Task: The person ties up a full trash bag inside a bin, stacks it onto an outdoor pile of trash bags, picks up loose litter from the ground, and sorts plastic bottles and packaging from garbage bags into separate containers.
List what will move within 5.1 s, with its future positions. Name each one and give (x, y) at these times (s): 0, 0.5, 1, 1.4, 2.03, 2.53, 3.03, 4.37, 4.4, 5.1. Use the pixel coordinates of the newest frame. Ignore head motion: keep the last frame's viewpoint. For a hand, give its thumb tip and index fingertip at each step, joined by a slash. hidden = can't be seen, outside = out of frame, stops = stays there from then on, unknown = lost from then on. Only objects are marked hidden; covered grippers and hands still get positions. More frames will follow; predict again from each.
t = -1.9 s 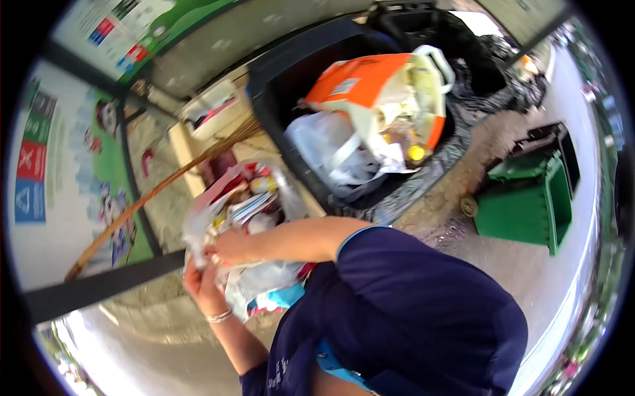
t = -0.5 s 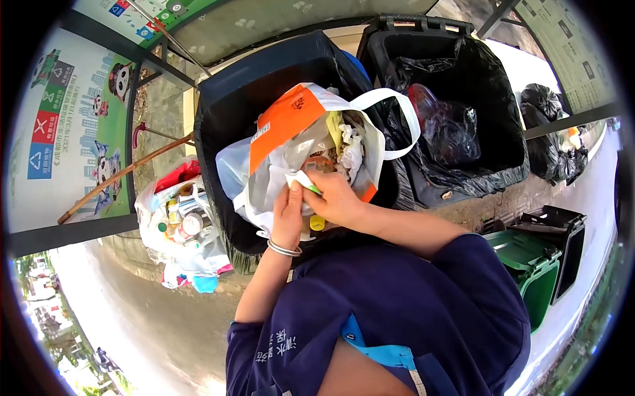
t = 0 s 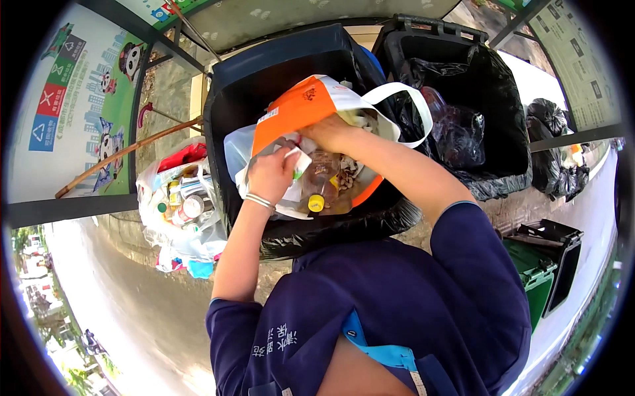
flattened white and green carton: (298, 163) (285, 148) (287, 141) (289, 135) (277, 113) (294, 115) (229, 159) (288, 199) (291, 199) (297, 179)
small white paper cup with green print: hidden hidden hidden hidden hidden hidden (357, 163) (352, 139) (349, 137) (314, 184)
left hand: (294, 157)/(288, 154) (284, 155)/(279, 139) (288, 160)/(288, 140) (292, 138)/(289, 118) (281, 110)/(276, 102) (305, 130)/(282, 108) (248, 157)/(230, 151) (302, 200)/(290, 186) (306, 202)/(295, 187) (320, 186)/(282, 155)
right hand: (299, 132)/(291, 120) (340, 155)/(330, 144) (294, 123)/(291, 115) (304, 137)/(297, 128) (322, 127)/(313, 116) (302, 118)/(297, 106) (316, 148)/(301, 136) (359, 155)/(356, 142) (357, 155)/(358, 144) (311, 210)/(312, 165)

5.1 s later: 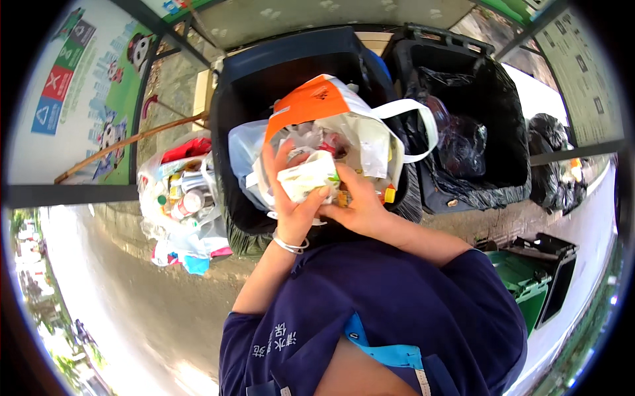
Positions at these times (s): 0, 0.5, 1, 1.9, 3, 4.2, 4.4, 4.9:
plastic iced tea bottle with yellow cap: (372, 190) (372, 190) (372, 190) (372, 190) (335, 169) (331, 163) (324, 165) (328, 144)
flattened white and green carton: (308, 176) (240, 184) (186, 171) (157, 211) hidden hidden hidden hidden
small white paper cup with green print: (322, 183) (262, 187) (196, 171) hidden hidden hidden hidden hidden
left hand: (330, 185)/(295, 151) (255, 184)/(232, 177) (170, 188)/(139, 182) (144, 211)/(141, 203) (354, 199)/(340, 138) (316, 180)/(312, 141) (320, 172)/(301, 143) (319, 166)/(308, 150)
right hand: (318, 209)/(323, 164) (255, 204)/(249, 165) (196, 180)/(197, 165) (164, 225)/(159, 205) (375, 133)/(381, 135) (366, 141)/(352, 128) (327, 174)/(332, 142) (339, 152)/(344, 120)

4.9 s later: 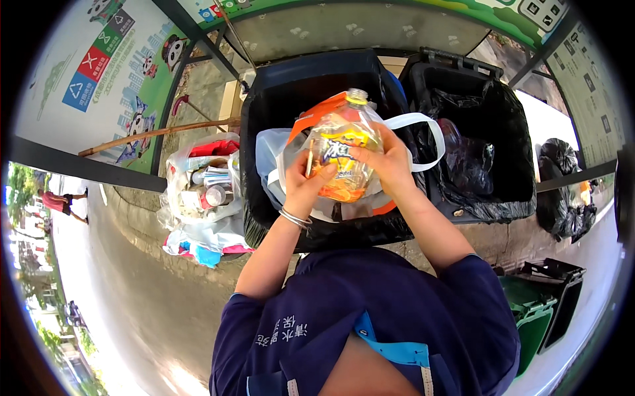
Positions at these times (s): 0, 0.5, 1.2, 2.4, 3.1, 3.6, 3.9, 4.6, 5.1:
orange and white tote bag: (337, 144) (337, 144) (337, 144) (337, 144) (337, 144) (337, 144) (356, 146) (528, 176) (473, 154)
plastic iced tea bottle with yellow cap: (343, 153) (331, 154) (279, 176) (197, 189) hidden hidden hidden hidden hidden
white plastic bag with blue print: (270, 158) (270, 158) (270, 158) (270, 158) (270, 158) (270, 158) (270, 158) (303, 168) (306, 169)
clear plastic bag of recyclables: (203, 180) (203, 180) (203, 180) (174, 178) (211, 171) (205, 177) (206, 167) stops
left hand: (334, 165)/(326, 152) (321, 164)/(315, 158) (258, 190)/(241, 189) (163, 192)/(160, 187) (171, 190)/(170, 186) (162, 191)/(158, 185) (175, 192)/(156, 189) (317, 168)/(305, 140) (290, 157)/(275, 123)
right hand: (352, 152)/(358, 126) (341, 178)/(342, 164) (303, 148)/(299, 136) (194, 205)/(197, 192) (195, 195)/(195, 192) (244, 179)/(242, 143) (374, 139)/(368, 109) (596, 160)/(595, 148) (442, 180)/(443, 173)

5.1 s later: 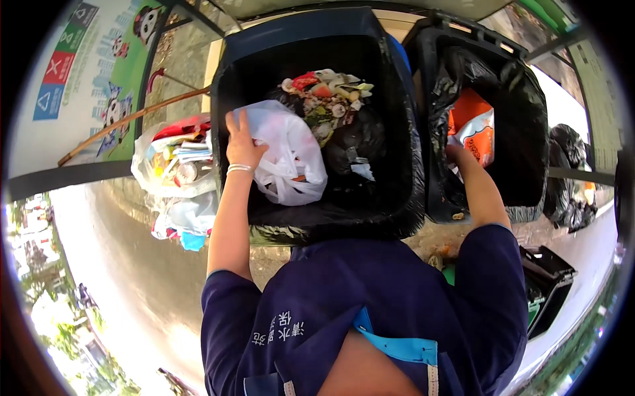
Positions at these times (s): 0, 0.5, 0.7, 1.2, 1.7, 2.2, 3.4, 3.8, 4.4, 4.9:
plastic iced tea bottle with orange label: hidden hidden hidden hidden hidden (313, 146) (294, 184) (285, 140) (226, 172) (151, 184)
white plastic bag with blue print: (283, 153) (289, 156) (282, 157) (292, 157) (286, 152) (281, 163) (302, 163) stops
clear plastic bag of recyclables: (177, 156) (177, 156) (177, 156) (177, 156) (177, 156) (177, 156) (177, 156) (177, 156) (177, 156) (172, 173)
left hand: (263, 145)/(242, 108) (276, 135)/(268, 112) (272, 153)/(262, 134) (233, 141)/(233, 146) (296, 180)/(298, 167) (252, 162)/(244, 144) (294, 164)/(288, 142) (241, 142)/(266, 127) (205, 147)/(238, 130) (143, 182)/(132, 181)
right hand: (436, 154)/(437, 146) (314, 178)/(310, 158) (298, 188)/(293, 173) (340, 134)/(337, 125) (321, 193)/(316, 178) (340, 154)/(340, 140) (299, 186)/(305, 161) (297, 142)/(317, 124) (235, 201)/(225, 181) (168, 176)/(142, 168)

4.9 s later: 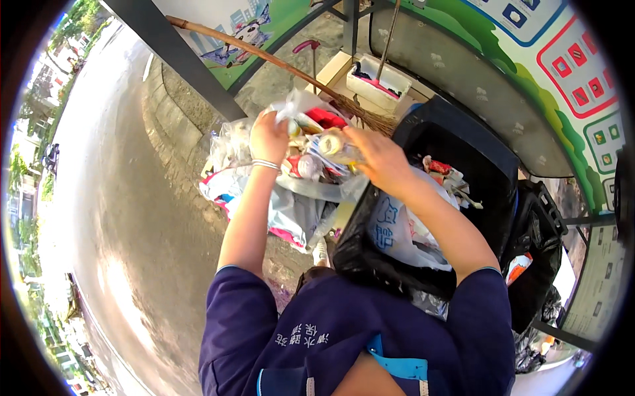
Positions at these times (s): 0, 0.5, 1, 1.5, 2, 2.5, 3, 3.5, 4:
plastic iced tea bottle with orange label: (335, 150) (310, 131) (306, 142) (304, 144) (324, 150) stops
white plastic bag with blue print: (409, 223) (409, 223) (409, 223) (409, 223) (417, 209) (422, 220) (417, 216) stops
clear plastic bag of recyclables: (308, 144) (301, 139) (307, 138) (310, 153) (329, 153) stops
left hand: (288, 127)/(276, 113) (279, 126)/(281, 117) (281, 134)/(284, 125) (249, 129)/(252, 120) (361, 186)/(365, 171) (414, 196)/(418, 185) (364, 237)/(363, 225) (392, 218)/(378, 205) (392, 203)/(405, 175)
right hand: (356, 161)/(347, 130) (279, 145)/(277, 140) (276, 170)/(277, 167) (275, 181)/(272, 174) (401, 252)/(403, 243) (405, 229)/(404, 223) (422, 221)/(420, 216) (409, 214)/(409, 210) (418, 195)/(418, 187)

